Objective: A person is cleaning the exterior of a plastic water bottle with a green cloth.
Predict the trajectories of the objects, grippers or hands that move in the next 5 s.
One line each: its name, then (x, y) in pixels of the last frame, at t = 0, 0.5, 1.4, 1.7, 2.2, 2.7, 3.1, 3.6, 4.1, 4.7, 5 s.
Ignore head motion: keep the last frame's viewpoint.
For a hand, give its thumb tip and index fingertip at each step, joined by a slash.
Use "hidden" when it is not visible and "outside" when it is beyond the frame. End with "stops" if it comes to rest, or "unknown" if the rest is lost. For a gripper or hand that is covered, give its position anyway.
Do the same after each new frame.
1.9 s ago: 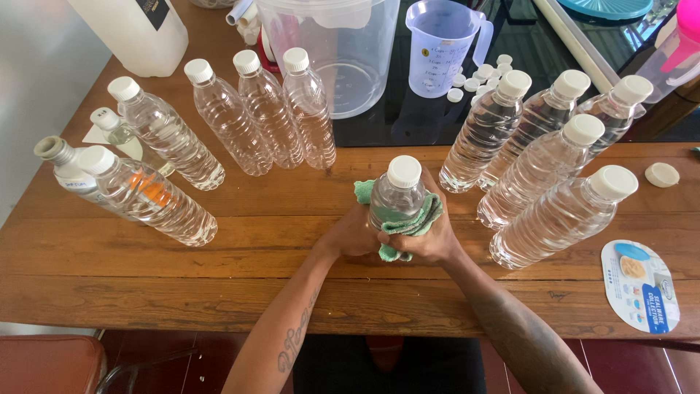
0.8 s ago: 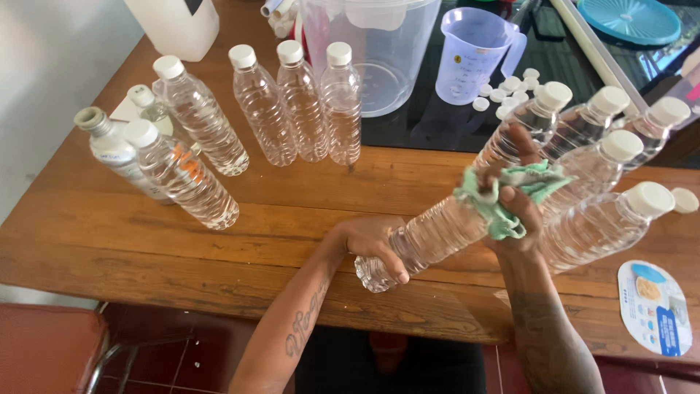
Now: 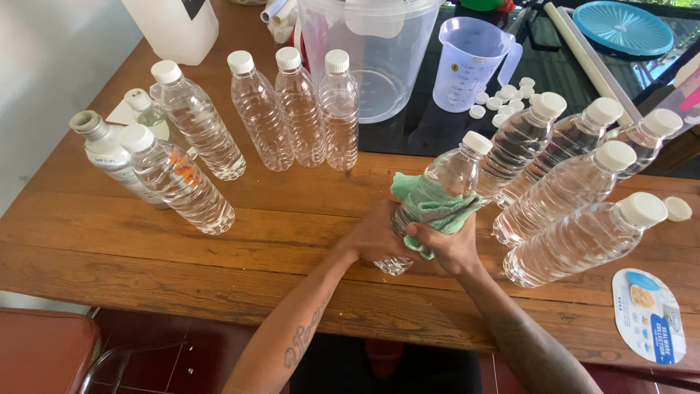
green cloth: (432, 208) (463, 204) (436, 196) (482, 177) (462, 191) (441, 199) (475, 198) (496, 182) (442, 202) (519, 191) (470, 188)
clear water bottle with white cap: (432, 205) (434, 226) (447, 182) (442, 189) (429, 217) (449, 186) (466, 196) (453, 203) (454, 181) (439, 223) (448, 196)
left hand: (430, 264)/(437, 226) (431, 287)/(447, 253) (420, 227)/(404, 190) (408, 218)/(402, 186) (415, 273)/(434, 229) (429, 225)/(406, 175) (425, 251)/(434, 199) (432, 248)/(420, 219) (438, 245)/(416, 194) (407, 278)/(423, 263) (432, 245)/(430, 219)
right hand: (394, 234)/(414, 201) (425, 218)/(445, 175) (395, 200)/(434, 169) (464, 150)/(508, 137) (428, 203)/(455, 136) (396, 203)/(428, 172) (451, 209)/(485, 123) (474, 188)/(520, 121) (396, 212)/(419, 191) (491, 175)/(546, 124) (438, 188)/(523, 133)

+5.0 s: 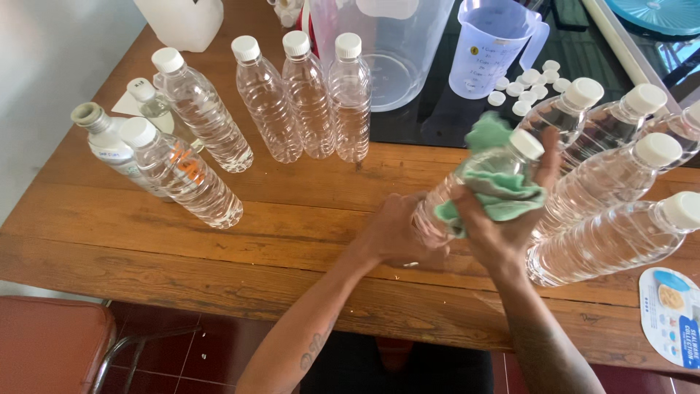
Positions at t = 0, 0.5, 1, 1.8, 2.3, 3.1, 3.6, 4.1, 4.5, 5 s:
green cloth: (494, 188) (453, 202) (505, 200) (449, 243) (424, 231) (411, 259) (403, 305) (407, 311) (401, 289) (394, 234)
clear water bottle with white cap: (468, 195) (462, 183) (465, 225) (432, 221) (392, 198) (411, 202) (528, 182) (541, 184) (531, 187) (531, 187)
left hand: (449, 246)/(446, 217) (446, 266)/(454, 210) (435, 292)/(468, 230) (441, 262)/(446, 157) (430, 205)/(403, 167) (466, 211)/(425, 166) (576, 201)/(539, 145) (601, 211)/(549, 136) (542, 199)/(508, 148) (369, 171)/(347, 157)
right hand: (459, 188)/(556, 128) (408, 217)/(441, 177) (427, 231)/(451, 173) (427, 273)/(416, 190) (391, 263)/(422, 149) (392, 248)/(386, 244) (379, 311)/(383, 310) (382, 319)/(396, 319) (385, 280)/(390, 276) (376, 246)/(384, 237)

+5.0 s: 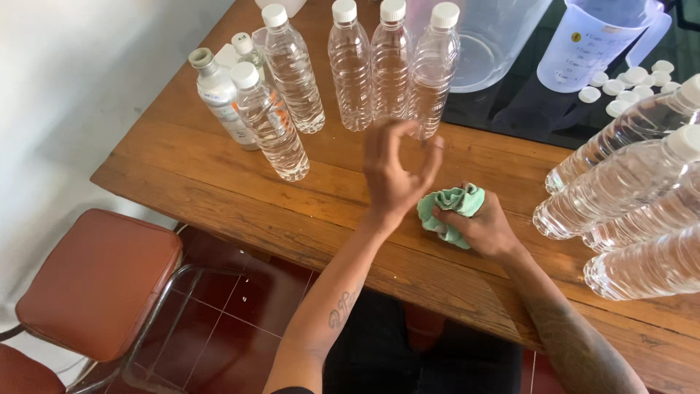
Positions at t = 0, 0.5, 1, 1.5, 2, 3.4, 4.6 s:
green cloth: (451, 210) (450, 198) (465, 170) (490, 157) (474, 178) (471, 181) (586, 183)
clear water bottle with white cap: (272, 125) (272, 125) (287, 119) (436, 145) (459, 161) (454, 163) (471, 202)
clear water bottle with white cap: (294, 72) (294, 72) (294, 72) (294, 72) (294, 72) (347, 93) (362, 90)
left hand: (441, 140)/(423, 123) (327, 115)/(262, 126) (318, 124)/(261, 123) (469, 183)/(448, 133) (370, 136)/(347, 111) (374, 126)/(331, 105) (412, 233)/(454, 231)
right hand: (431, 218)/(440, 212) (424, 206)/(438, 173) (447, 172)/(473, 136) (460, 170)/(509, 120) (436, 177)/(463, 141) (426, 177)/(455, 143) (553, 169)/(578, 144)

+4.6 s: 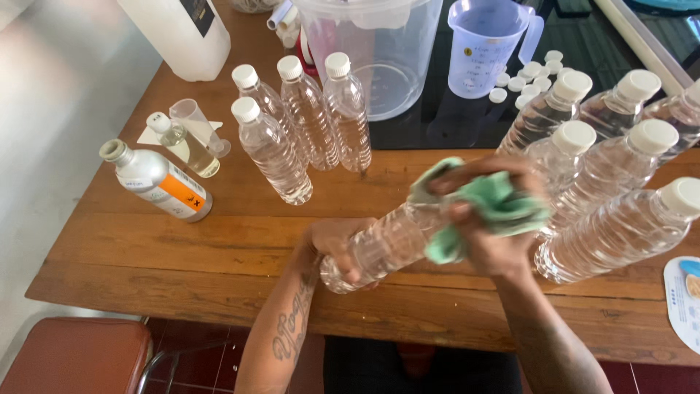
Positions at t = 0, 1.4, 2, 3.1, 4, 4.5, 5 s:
green cloth: (481, 208) (468, 194) (467, 188) (437, 197) (450, 194) (439, 197) (470, 219)
clear water bottle with white cap: (399, 239) (430, 218) (418, 221) (421, 202) (433, 207) (438, 183) (417, 256)
left hand: (356, 280)/(398, 265) (430, 270)/(437, 238) (409, 270)/(427, 247) (426, 274)/(435, 235) (433, 271)/(440, 234) (426, 234)/(403, 199) (378, 292)/(422, 297)
right hand: (451, 201)/(465, 173) (429, 202)/(471, 122) (435, 184)/(499, 113) (423, 187)/(418, 191) (416, 209)/(427, 180) (397, 205)/(430, 170) (483, 237)/(468, 200)

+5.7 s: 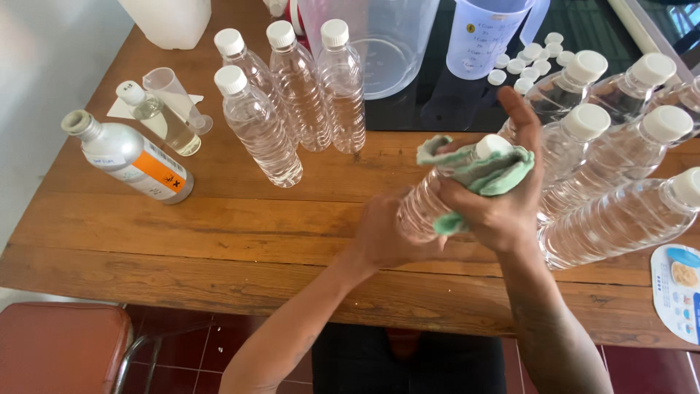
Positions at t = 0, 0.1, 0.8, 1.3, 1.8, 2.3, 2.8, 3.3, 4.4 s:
green cloth: (481, 175) (486, 175) (474, 205) (449, 198) (471, 170) (437, 178) (443, 188) (450, 206) (431, 182)
clear water bottle with white cap: (443, 197) (448, 188) (439, 229) (432, 206) (453, 173) (441, 167) (431, 198) (428, 223) (440, 170)
left hand: (449, 230)/(436, 218) (442, 224)/(411, 189) (412, 286)/(446, 246) (416, 273)/(449, 219) (426, 205)/(400, 175) (423, 213)/(404, 182) (435, 269)/(460, 218) (371, 264)/(425, 281) (423, 221)/(404, 189)
right hand: (444, 180)/(505, 92) (449, 171)/(534, 100) (454, 241)/(450, 109) (412, 233)/(427, 121) (430, 162)/(518, 104) (389, 186)/(471, 118) (407, 215)/(428, 142) (458, 236)/(425, 116) (389, 190)/(448, 141)

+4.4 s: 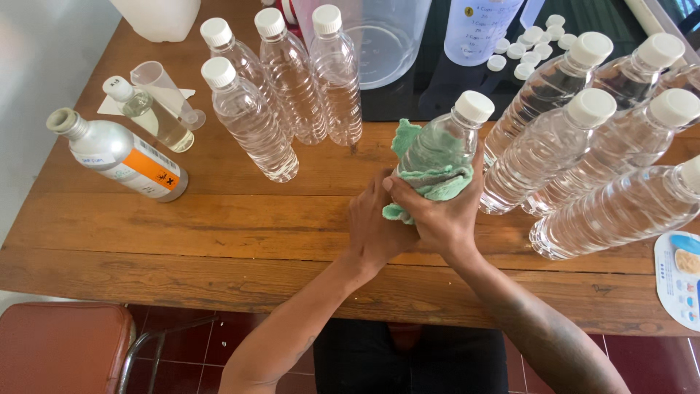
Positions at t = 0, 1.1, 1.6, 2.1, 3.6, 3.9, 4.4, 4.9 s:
green cloth: (429, 175) (478, 178) (450, 164) (425, 180) (445, 191) (488, 165) (427, 171) (500, 183)
clear water bottle with white cap: (437, 162) (431, 219) (442, 166) (432, 157) (431, 199) (445, 177) (435, 155) (429, 236)
left hand: (422, 215)/(401, 183) (397, 267)/(441, 257) (456, 224)/(434, 185) (432, 222)/(414, 186) (420, 270)/(438, 223) (432, 214)/(412, 188) (421, 212)/(399, 178) (401, 275)/(442, 272)
right hand: (386, 185)/(444, 132) (468, 196)/(459, 89) (411, 173)/(501, 103) (390, 183)/(451, 128) (446, 205)/(474, 99) (460, 153)/(529, 84) (390, 176)/(453, 121) (511, 187)/(473, 81)

